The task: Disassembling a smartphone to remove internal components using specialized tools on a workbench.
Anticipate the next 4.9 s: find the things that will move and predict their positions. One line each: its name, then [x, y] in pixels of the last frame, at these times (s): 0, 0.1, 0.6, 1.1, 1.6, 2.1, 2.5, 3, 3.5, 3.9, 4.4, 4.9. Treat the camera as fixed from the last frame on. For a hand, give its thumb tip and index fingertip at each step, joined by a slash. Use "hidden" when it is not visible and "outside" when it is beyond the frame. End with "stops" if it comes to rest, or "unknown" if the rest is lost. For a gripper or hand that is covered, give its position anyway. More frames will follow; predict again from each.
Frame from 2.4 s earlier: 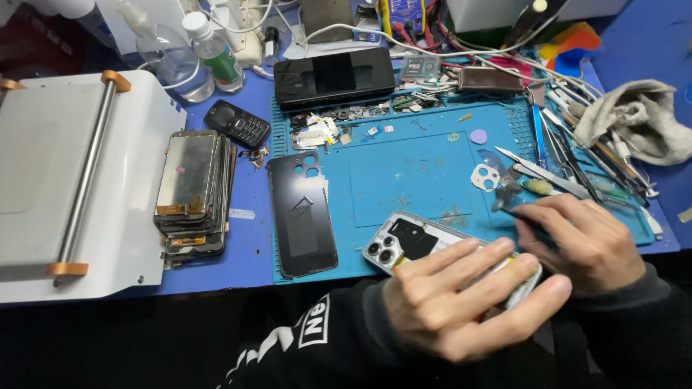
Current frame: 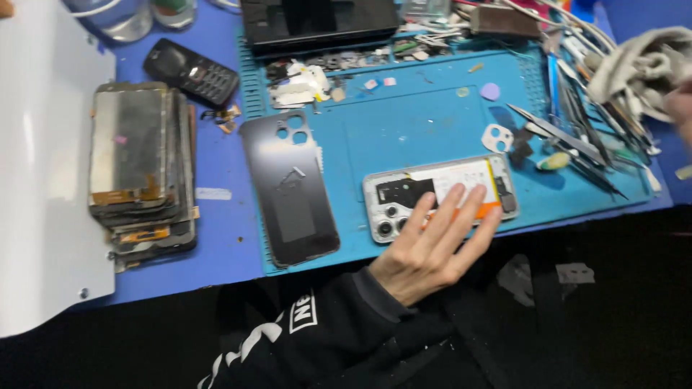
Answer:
opened smartphone with exposed battery: [440, 198] [393, 222] stops
slim dark precision screwdriver: [592, 175] [592, 175] [591, 165] [589, 153] [567, 162] [571, 151] [531, 169] [516, 173] [517, 174] [524, 165] [530, 166] [568, 169]
left hand: [469, 229]/[494, 205] [473, 231]/[498, 208] [482, 227]/[507, 206] [481, 226]/[496, 205] [481, 225]/[490, 203] [533, 201]/[530, 159] [554, 186]/[536, 154] [530, 192]/[509, 167] [481, 195]/[478, 191] [482, 193]/[480, 188] stops
right hand: [669, 141]/[666, 145] [648, 158]/[653, 152] [586, 170]/[597, 154] [603, 144]/[595, 150] [581, 154]/[576, 151] [559, 165]/[583, 143] [566, 158]/[584, 143] [536, 160]/[547, 142] [543, 151]/[556, 137] [557, 155]/[561, 131] [542, 160]/[563, 139] [610, 158]/[603, 144]

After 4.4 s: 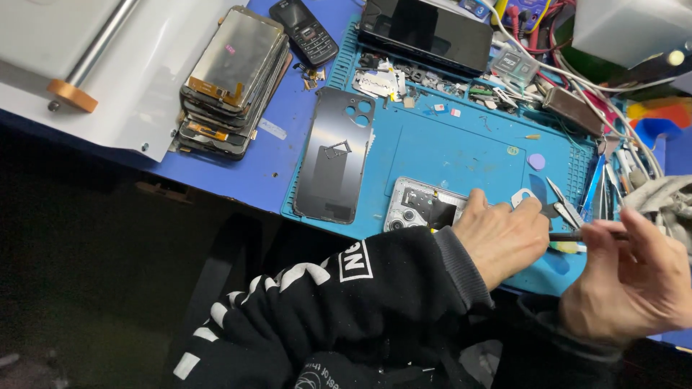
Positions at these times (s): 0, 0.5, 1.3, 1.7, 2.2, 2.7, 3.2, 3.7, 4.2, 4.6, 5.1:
slim dark precision screwdriver: [580, 237] [614, 256] [592, 259] [588, 257] [622, 261] [616, 268] [587, 260] [574, 255] [571, 258] [574, 252] [587, 256]
left hand: [528, 240]/[522, 237] [528, 238]/[520, 235] [338, 150]/[346, 149] [323, 150]/[330, 147] [465, 253]/[472, 241] [512, 278]/[519, 257] [580, 265]/[578, 240] [530, 261]/[527, 255] [523, 260]/[519, 255] stops
right hand: [597, 231]/[626, 218] [662, 257]/[659, 244] [631, 271]/[613, 253] [630, 270]/[610, 251] [657, 265]/[686, 258] [644, 267]/outside [620, 262]/[657, 264] [603, 249]/[620, 243] [613, 245]/[631, 239] [618, 251]/[631, 233] [622, 249]/[658, 241]

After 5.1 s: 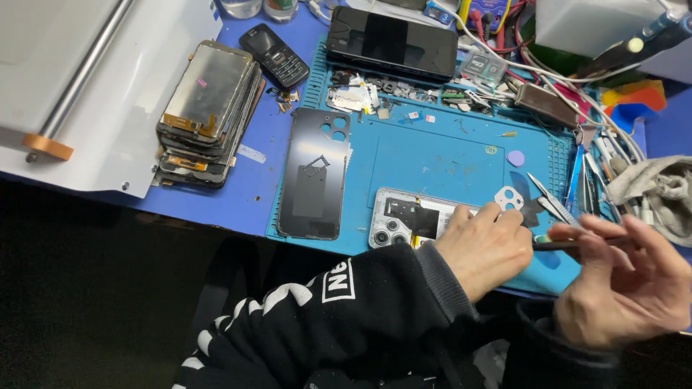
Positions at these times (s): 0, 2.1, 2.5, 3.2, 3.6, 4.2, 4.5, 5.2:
slim dark precision screwdriver: [568, 244] hidden hidden hidden [585, 200] [573, 209] [561, 205] [531, 201]
left hand: [509, 252]/[505, 248] [425, 235]/[419, 223] [424, 231]/[414, 227] [433, 223]/[433, 205] [435, 221]/[438, 192] [436, 221]/[441, 192] [452, 223]/[460, 194] [533, 219]/[534, 184]

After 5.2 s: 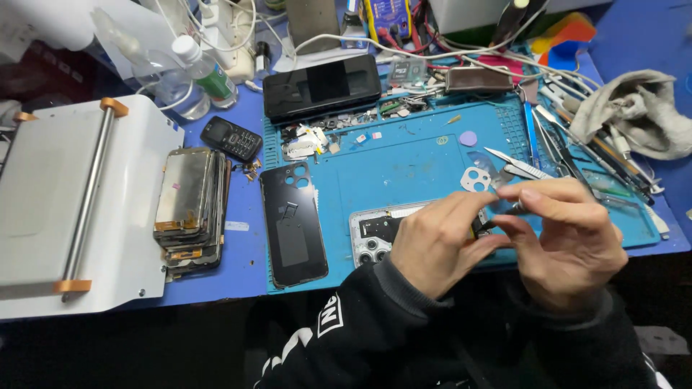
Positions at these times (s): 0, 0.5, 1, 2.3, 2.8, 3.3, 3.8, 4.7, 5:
slim dark precision screwdriver: [492, 223] [486, 228] [484, 221] [534, 209] [550, 208] [566, 213] [535, 198] [500, 192] [472, 201]
left hand: [504, 237]/[491, 203] [491, 242]/[480, 220] [459, 239]/[460, 229] [459, 241]/[452, 238] [259, 239]/[254, 236] [262, 233]/[251, 227] [469, 272]/[440, 205] [485, 246]/[466, 194] [477, 213]/[474, 185]
right hand: [508, 207]/[534, 192] [499, 212]/[521, 204] [501, 200]/[509, 185] [555, 190]/[594, 163] [592, 206]/[565, 201] [610, 217]/[583, 205] [560, 188]/[556, 185] [511, 196]/[536, 187] [488, 182]/[507, 182]

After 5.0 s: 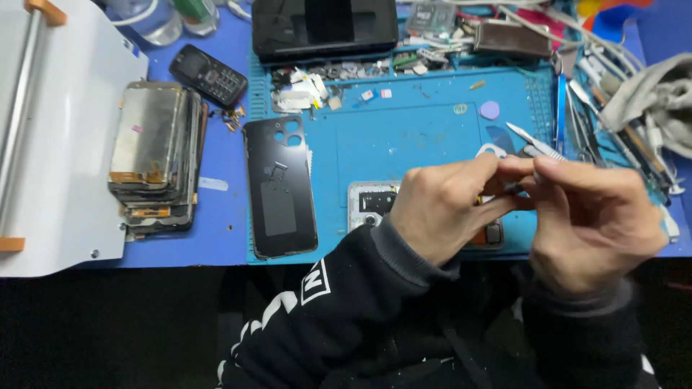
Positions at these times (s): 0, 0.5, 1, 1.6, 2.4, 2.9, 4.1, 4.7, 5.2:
slim dark precision screwdriver: [512, 189] [502, 193] [501, 193] [512, 188] [535, 189] [559, 193] [580, 180] [570, 172] [559, 180]
left hand: [516, 204]/[518, 171] [470, 211]/[474, 199] [469, 213]/[469, 206] [471, 210]/[470, 205] [473, 210]/[470, 208] [461, 213]/[458, 208] [460, 266]/[444, 192] [499, 258]/[480, 182] [498, 263]/[482, 186]
right hand: [536, 170]/[560, 173] [523, 174]/[535, 153] [527, 176]/[540, 154] [533, 175]/[541, 159] [557, 177]/[591, 156] [591, 174]/[634, 151] [632, 178]/[615, 172] [591, 178]/[627, 149] [582, 168]/[619, 157]

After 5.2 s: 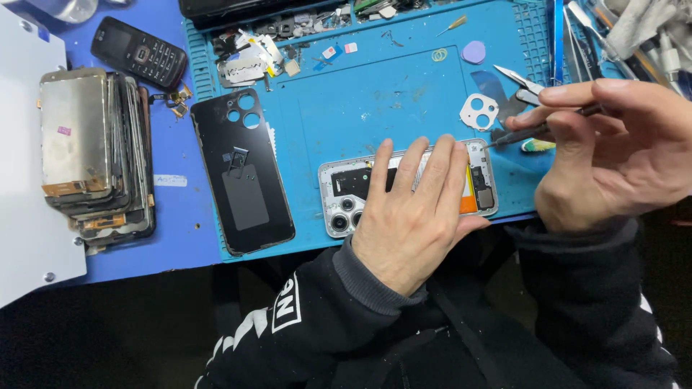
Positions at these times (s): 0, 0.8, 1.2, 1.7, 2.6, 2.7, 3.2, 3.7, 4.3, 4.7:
slim dark precision screwdriver: [543, 126] [500, 120] [477, 144] [488, 131] [490, 134] [493, 126] [534, 129] [538, 127] [550, 127] [547, 133]
left hand: [482, 227]/[458, 145] [506, 136]/[499, 109] [462, 166]/[472, 133] [440, 168]/[448, 147] [444, 163]/[445, 150] [444, 164]/[444, 151] [446, 156]/[440, 155] [452, 150]/[444, 152] [376, 156]/[369, 152] [190, 169]/[188, 165]
right hand: [569, 110]/[612, 91] [515, 94]/[530, 78] [502, 117]/[516, 93] [512, 110]/[518, 87] [517, 108]/[536, 80] [516, 107]/[539, 68] [562, 105]/[628, 75] [560, 112]/[629, 74] [584, 101]/[621, 73] [590, 133]/[562, 110]

